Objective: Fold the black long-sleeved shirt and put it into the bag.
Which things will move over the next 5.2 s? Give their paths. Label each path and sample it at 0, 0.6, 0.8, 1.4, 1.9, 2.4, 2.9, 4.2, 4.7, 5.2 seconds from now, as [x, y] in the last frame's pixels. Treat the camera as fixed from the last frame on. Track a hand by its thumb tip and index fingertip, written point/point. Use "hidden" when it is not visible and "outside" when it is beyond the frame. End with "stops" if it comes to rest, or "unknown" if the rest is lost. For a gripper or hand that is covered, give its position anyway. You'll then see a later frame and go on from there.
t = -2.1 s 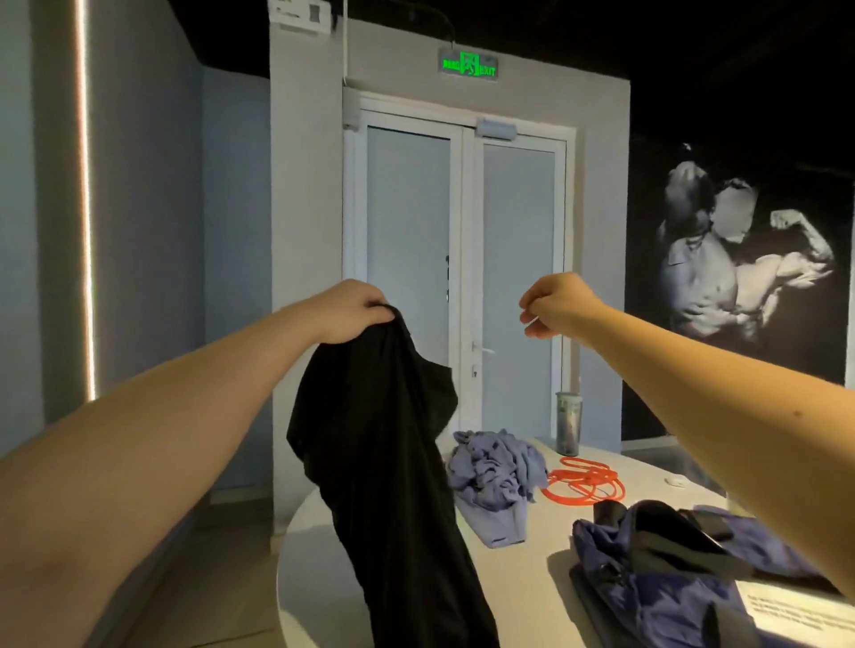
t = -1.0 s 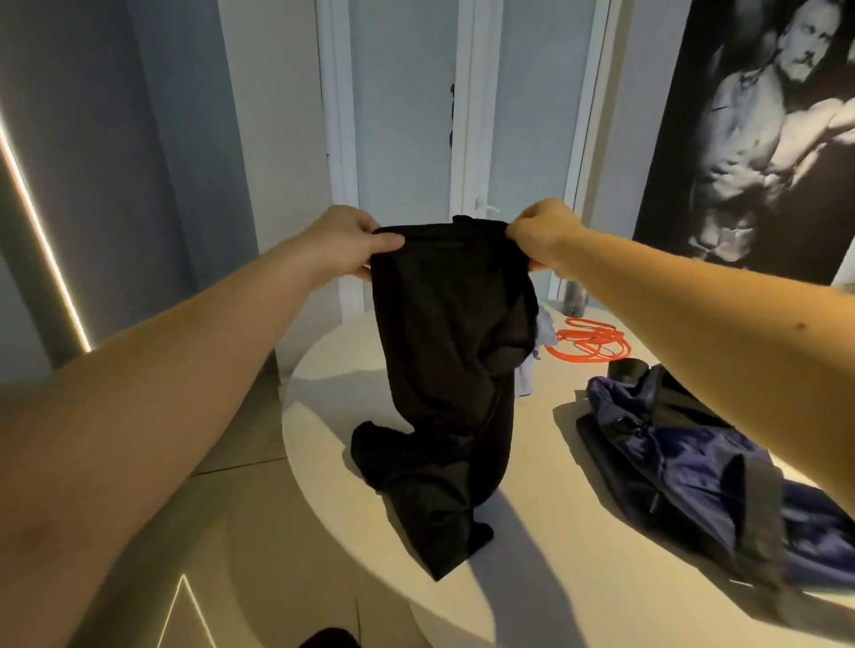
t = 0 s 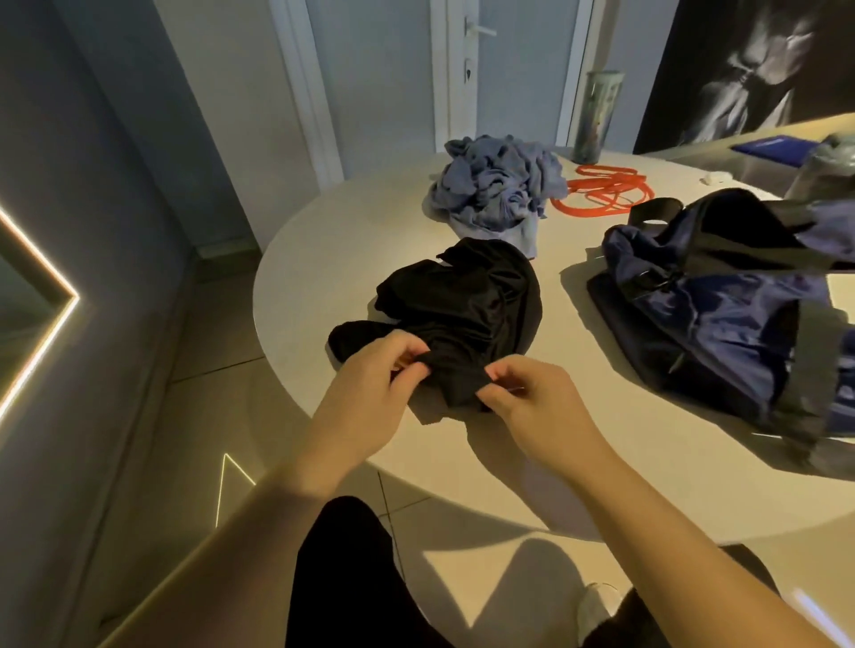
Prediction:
black shirt: [454, 321] [490, 358] [490, 355] [469, 364] [466, 349] [469, 353] [467, 390] [466, 383] [466, 323] [466, 355]
left hand: [425, 361]/[432, 354] [492, 325]/[467, 322] [480, 373]/[473, 357] [437, 279]/[452, 310] [454, 198]/[472, 217] [464, 202]/[468, 206] [423, 256]/[414, 219] [387, 240]/[378, 236] [351, 228]/[374, 197] [424, 300]/[424, 296]
right hand: [482, 387]/[480, 391] [556, 294]/[556, 331] [554, 305]/[554, 345] [521, 306]/[530, 289] [557, 275]/[531, 277] [528, 265]/[518, 267] [504, 285]/[516, 290] [499, 258]/[506, 280] [582, 159]/[570, 185] [506, 272]/[502, 253]

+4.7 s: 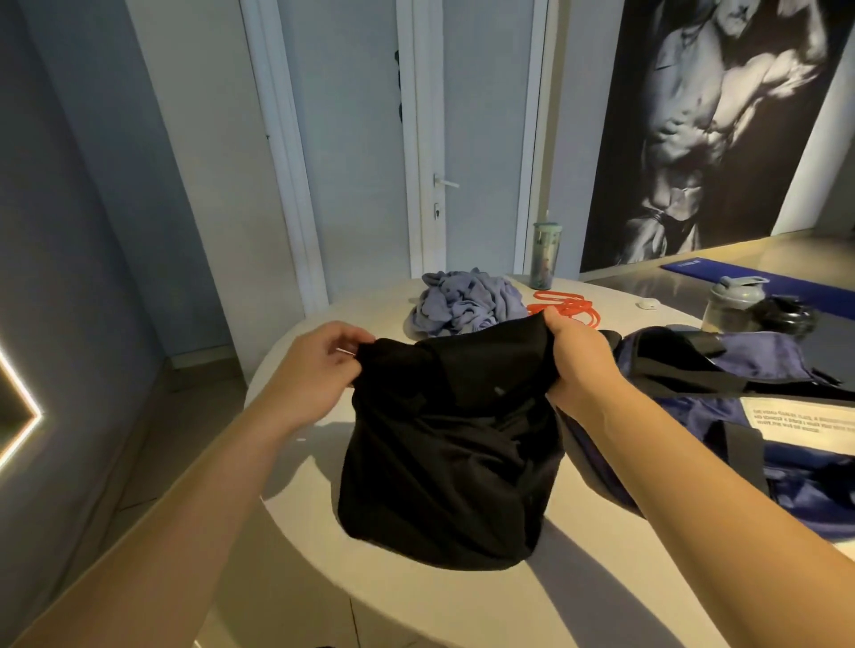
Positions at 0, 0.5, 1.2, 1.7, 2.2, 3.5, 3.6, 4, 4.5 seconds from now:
black shirt: [452, 448] [452, 477] [451, 472] [447, 392] [429, 395] [431, 365] [429, 365] [416, 330] [400, 286]
left hand: [351, 365]/[372, 340] [412, 424]/[412, 420] [410, 367]/[408, 374] [387, 91]/[411, 127] [315, 139]/[326, 155] [378, 101]/[386, 104] [372, 86]/[372, 107] [287, 70]/[280, 99] [323, 88]/[315, 101]
right hand: [537, 311]/[530, 329] [483, 398]/[479, 380] [485, 393]/[489, 408] [513, 219]/[515, 203] [489, 257]/[493, 285] [454, 278]/[457, 278] [460, 275]/[463, 282] [513, 99]/[502, 125] outside

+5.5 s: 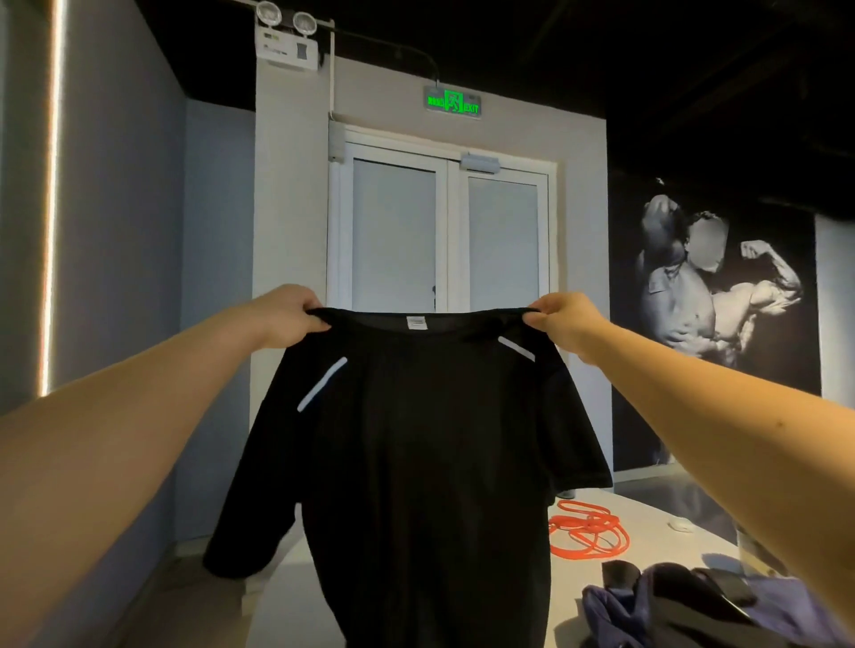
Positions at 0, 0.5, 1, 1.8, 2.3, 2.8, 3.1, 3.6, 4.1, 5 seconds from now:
black shirt: [421, 501] [393, 470] [385, 506] [405, 493] [405, 617] [416, 627] [409, 616] outside outside outside
crumpled blue-gray garment: [528, 549] [528, 549] [528, 549] [528, 549] [528, 549] [528, 549] [528, 549] [433, 502] [483, 504] [515, 494]
left hand: [332, 322]/[325, 324] [273, 212]/[270, 237] [216, 233]/[213, 263] [267, 204]/[241, 232] [334, 445]/[324, 454] [361, 504]/[357, 507] [354, 496]/[354, 501] [367, 549]/[364, 561] [425, 566]/[424, 557] [345, 580]/[339, 576]
right hand: [529, 312]/[527, 314] [535, 279]/[540, 268] [551, 267]/[539, 287] [572, 225]/[562, 250] [488, 441]/[489, 446] [479, 488]/[488, 495] [477, 474]/[481, 484] [465, 532]/[470, 497] [488, 542]/[491, 510] [496, 567]/[496, 572]

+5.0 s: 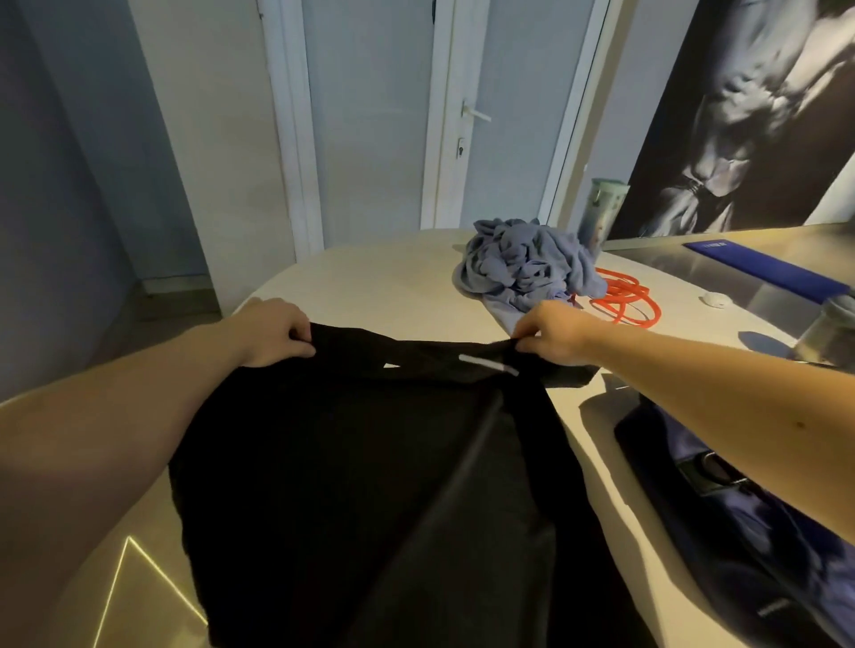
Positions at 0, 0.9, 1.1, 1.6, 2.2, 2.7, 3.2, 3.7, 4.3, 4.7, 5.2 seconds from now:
black shirt: [394, 488] [414, 388] [406, 405] [393, 471] [422, 517] [420, 533] [392, 488] [360, 509] [385, 514] [408, 507] [428, 520]
left hand: [315, 348]/[306, 343] [340, 290]/[339, 273] [339, 294]/[341, 276] [409, 582]/[404, 536] outside outside [223, 599]/[236, 607] outside/[65, 641] [190, 641]/[212, 636] outside outside
right hand: [520, 345]/[519, 349] [515, 279]/[517, 265] [497, 293]/[500, 264] [519, 511]/[512, 477] outside outside outside/[292, 646] outside [198, 524]/[210, 561] [368, 599]/[379, 590] outside

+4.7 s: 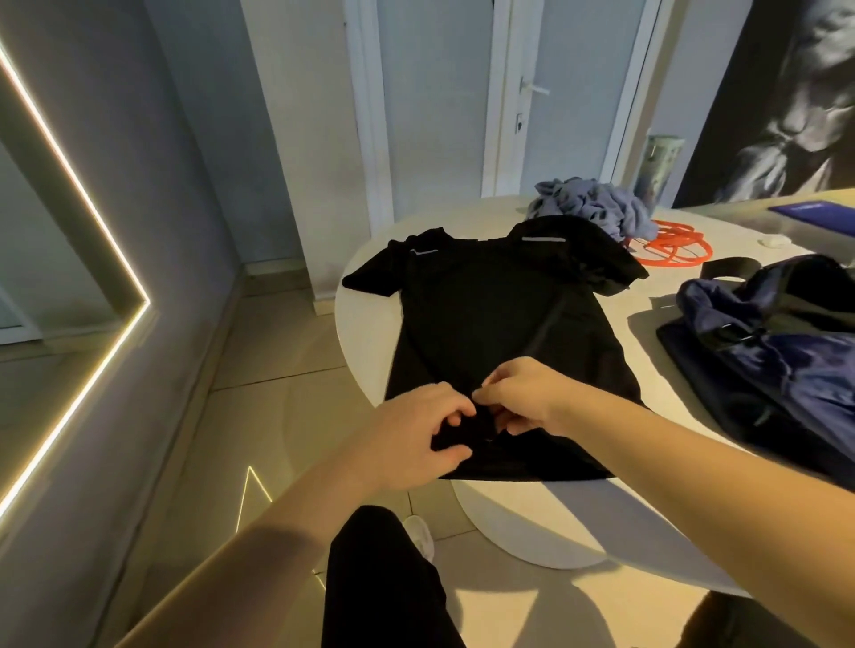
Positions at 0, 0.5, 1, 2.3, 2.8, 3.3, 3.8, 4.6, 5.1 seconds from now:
black shirt: [501, 337] [514, 342] [510, 354] [503, 310] [497, 319] [498, 326] [505, 344] [530, 350] [533, 350]
left hand: [472, 448]/[480, 411] [451, 467]/[447, 460] [384, 296]/[385, 300] [420, 234]/[419, 240] [416, 235]/[406, 228] [441, 255]/[429, 244] [451, 347]/[445, 344] [497, 444]/[492, 452] [614, 352]/[618, 351]
right hand: [476, 396]/[481, 396] [482, 440]/[490, 439] [454, 300]/[458, 304] [487, 206]/[482, 202] [504, 225]/[500, 226] [465, 261]/[467, 249] [486, 335]/[477, 318] [539, 412]/[516, 398] [666, 436]/[674, 424]

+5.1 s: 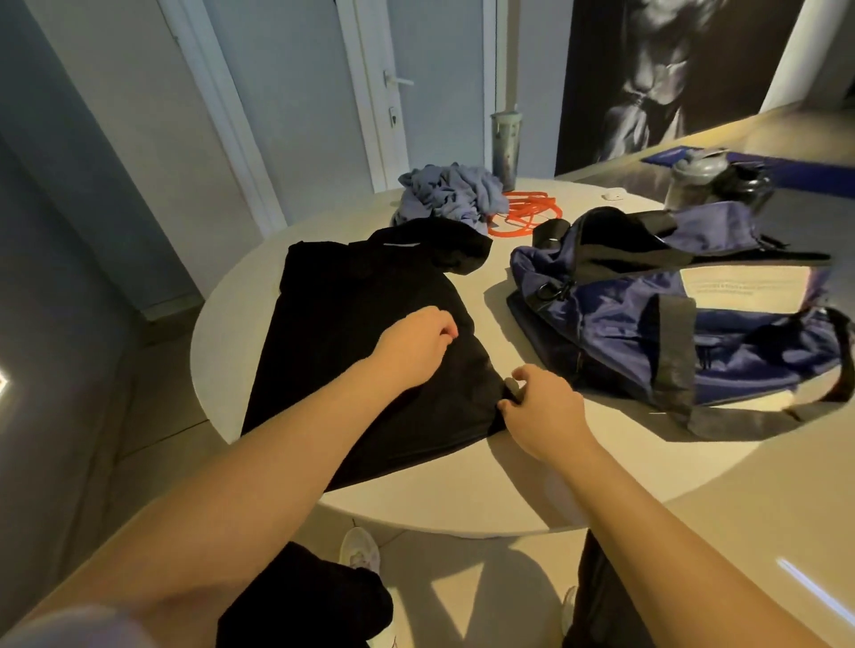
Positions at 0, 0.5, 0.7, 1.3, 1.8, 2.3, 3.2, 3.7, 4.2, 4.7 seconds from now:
black shirt: [374, 347] [397, 357] [375, 352] [336, 363] [367, 369] [363, 338] [348, 320] [349, 336] [346, 350] [328, 363]
left hand: [449, 332]/[456, 330] [481, 327]/[487, 331] [456, 296]/[464, 294] [357, 361]/[359, 360] [357, 298]/[359, 304] [381, 217]/[380, 233] [311, 228]/[310, 233] [291, 277]/[287, 275] [304, 303]/[300, 285] [328, 530]/[311, 477]
right hand: [501, 400]/[511, 386] [513, 393]/[522, 394] [483, 370]/[488, 371] [356, 450]/[357, 432] [456, 276]/[467, 274] [418, 210]/[422, 206] [355, 213]/[345, 203] [344, 271]/[346, 255] [350, 299]/[346, 279] [398, 463]/[394, 444]

